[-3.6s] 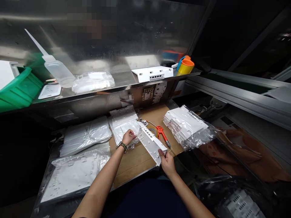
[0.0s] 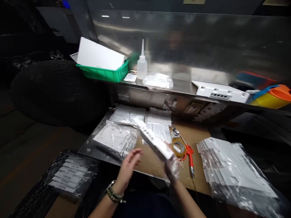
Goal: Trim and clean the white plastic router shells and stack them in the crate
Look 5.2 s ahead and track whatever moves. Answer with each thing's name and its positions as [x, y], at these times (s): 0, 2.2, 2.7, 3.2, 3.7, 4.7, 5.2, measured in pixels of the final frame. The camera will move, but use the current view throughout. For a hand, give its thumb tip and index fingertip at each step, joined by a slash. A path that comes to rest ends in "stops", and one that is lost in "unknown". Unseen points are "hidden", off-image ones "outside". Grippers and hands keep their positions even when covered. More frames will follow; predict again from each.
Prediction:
white plastic router shell: [156, 142] hidden [114, 138] stops
white plastic router shell: hidden outside [234, 162] [208, 164] [205, 168] [176, 160] hidden
clear plastic bag: [157, 145] hidden [124, 141] stops
left hand: [137, 156]/[140, 154] [255, 160]/[230, 135] [229, 167]/[198, 135] [197, 176]/[170, 143] [188, 176]/[167, 146] [152, 149]/[159, 144] unknown
right hand: [162, 153]/[160, 144] outside [262, 173]/[265, 165] [232, 165]/[237, 160] [230, 169]/[227, 161] [216, 157]/[212, 146] [178, 141]/[178, 138]

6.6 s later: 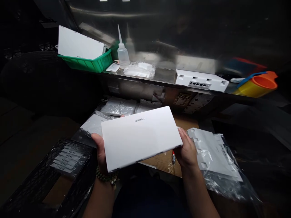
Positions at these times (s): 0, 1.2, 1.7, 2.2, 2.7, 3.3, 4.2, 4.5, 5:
white plastic router shell: [141, 137] [147, 140] [145, 142] [136, 142] [124, 140] [131, 131] [138, 129] [138, 132] [147, 129]
small white wipe: hidden [185, 135] [181, 136] [169, 122] [161, 122] [134, 131] [138, 134] [179, 110] [187, 124]
left hand: [92, 133]/[123, 121] [132, 147]/[135, 140] [131, 150]/[134, 145] [129, 148]/[129, 143] [120, 149]/[121, 143] [129, 143]/[132, 136] [134, 142]/[137, 135] [130, 141]/[131, 135] [104, 145]/[119, 122]
right hand: [180, 128]/[174, 129] [187, 129]/[180, 131] [183, 129]/[174, 135] [169, 121]/[168, 121] [162, 123]/[162, 124] [138, 132]/[137, 131] [143, 129]/[141, 131] [177, 111]/[177, 110] [189, 116]/[181, 120]

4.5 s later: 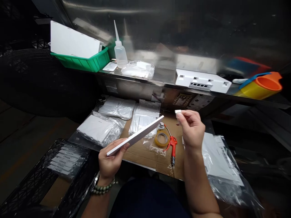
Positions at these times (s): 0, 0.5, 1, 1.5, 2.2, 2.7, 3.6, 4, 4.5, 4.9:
white plastic router shell: [135, 136] [144, 135] [131, 130] [132, 133] [127, 136] [123, 141] [131, 157] [135, 161] [135, 163] [132, 154]
small white wipe: [178, 113] [187, 128] [159, 135] [129, 160] [168, 138] [162, 140] [163, 121] [140, 139] [137, 145] [135, 145]
left hand: [127, 146]/[128, 141] [96, 154]/[115, 126] [115, 126]/[126, 121] [124, 129]/[134, 124] [107, 135]/[118, 128] [99, 141]/[109, 143] [108, 161]/[114, 139] [137, 153]/[131, 137] [138, 155]/[133, 141] [137, 153]/[132, 141]
right hand: [177, 114]/[176, 113] [189, 120]/[180, 124] [160, 139]/[161, 134] [131, 164]/[126, 162] [168, 142]/[167, 140] [167, 141]/[165, 139] [169, 123]/[167, 121] [143, 143]/[141, 141] [140, 150]/[136, 148] [137, 149]/[135, 146]

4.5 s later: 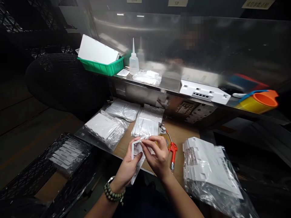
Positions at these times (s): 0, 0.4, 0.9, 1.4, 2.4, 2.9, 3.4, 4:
white plastic router shell: [138, 157] [136, 150] [130, 158] [149, 166] [151, 165] [141, 161] [157, 142] [166, 152]
small white wipe: [141, 141] [140, 141] [163, 142] stops
left hand: [142, 150]/[138, 138] [141, 149]/[137, 138] [125, 153]/[119, 140] [135, 150]/[137, 150] [141, 138]/[142, 138] unknown
right hand: [144, 144]/[141, 141] [142, 144]/[140, 141] [163, 140]/[163, 140] [168, 165]/[162, 166] [170, 152]/[163, 156] [152, 142]/[153, 148] [170, 139]/[167, 139] [177, 172]/[176, 159]

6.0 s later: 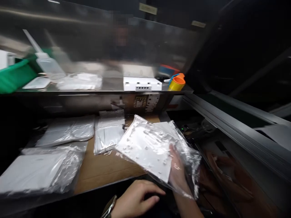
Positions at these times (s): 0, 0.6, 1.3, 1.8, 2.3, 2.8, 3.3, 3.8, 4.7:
white plastic router shell: [148, 148] [174, 133] [174, 136] stops
white plastic router shell: hidden outside [288, 116] [188, 140] [121, 161] [99, 167] [95, 166] [72, 176] [70, 165]
small white wipe: [133, 142] [133, 142] [133, 142] hidden hidden hidden hidden hidden [120, 137]
clear plastic bag: [160, 155] [177, 141] [179, 143] stops
left hand: [158, 200]/[166, 193] [179, 152]/[177, 143] [176, 151]/[176, 143] [146, 141]/[137, 120] [89, 184]/[75, 148] [79, 192]/[57, 163] [60, 202]/[55, 165] [37, 194]/[41, 178] [28, 193]/[23, 178]
right hand: [171, 146]/[167, 143] [188, 149]/[191, 144] [287, 120]/[290, 120] [200, 145]/[192, 137] [152, 150]/[149, 141] [140, 147]/[137, 140] [137, 146]/[134, 140] unknown

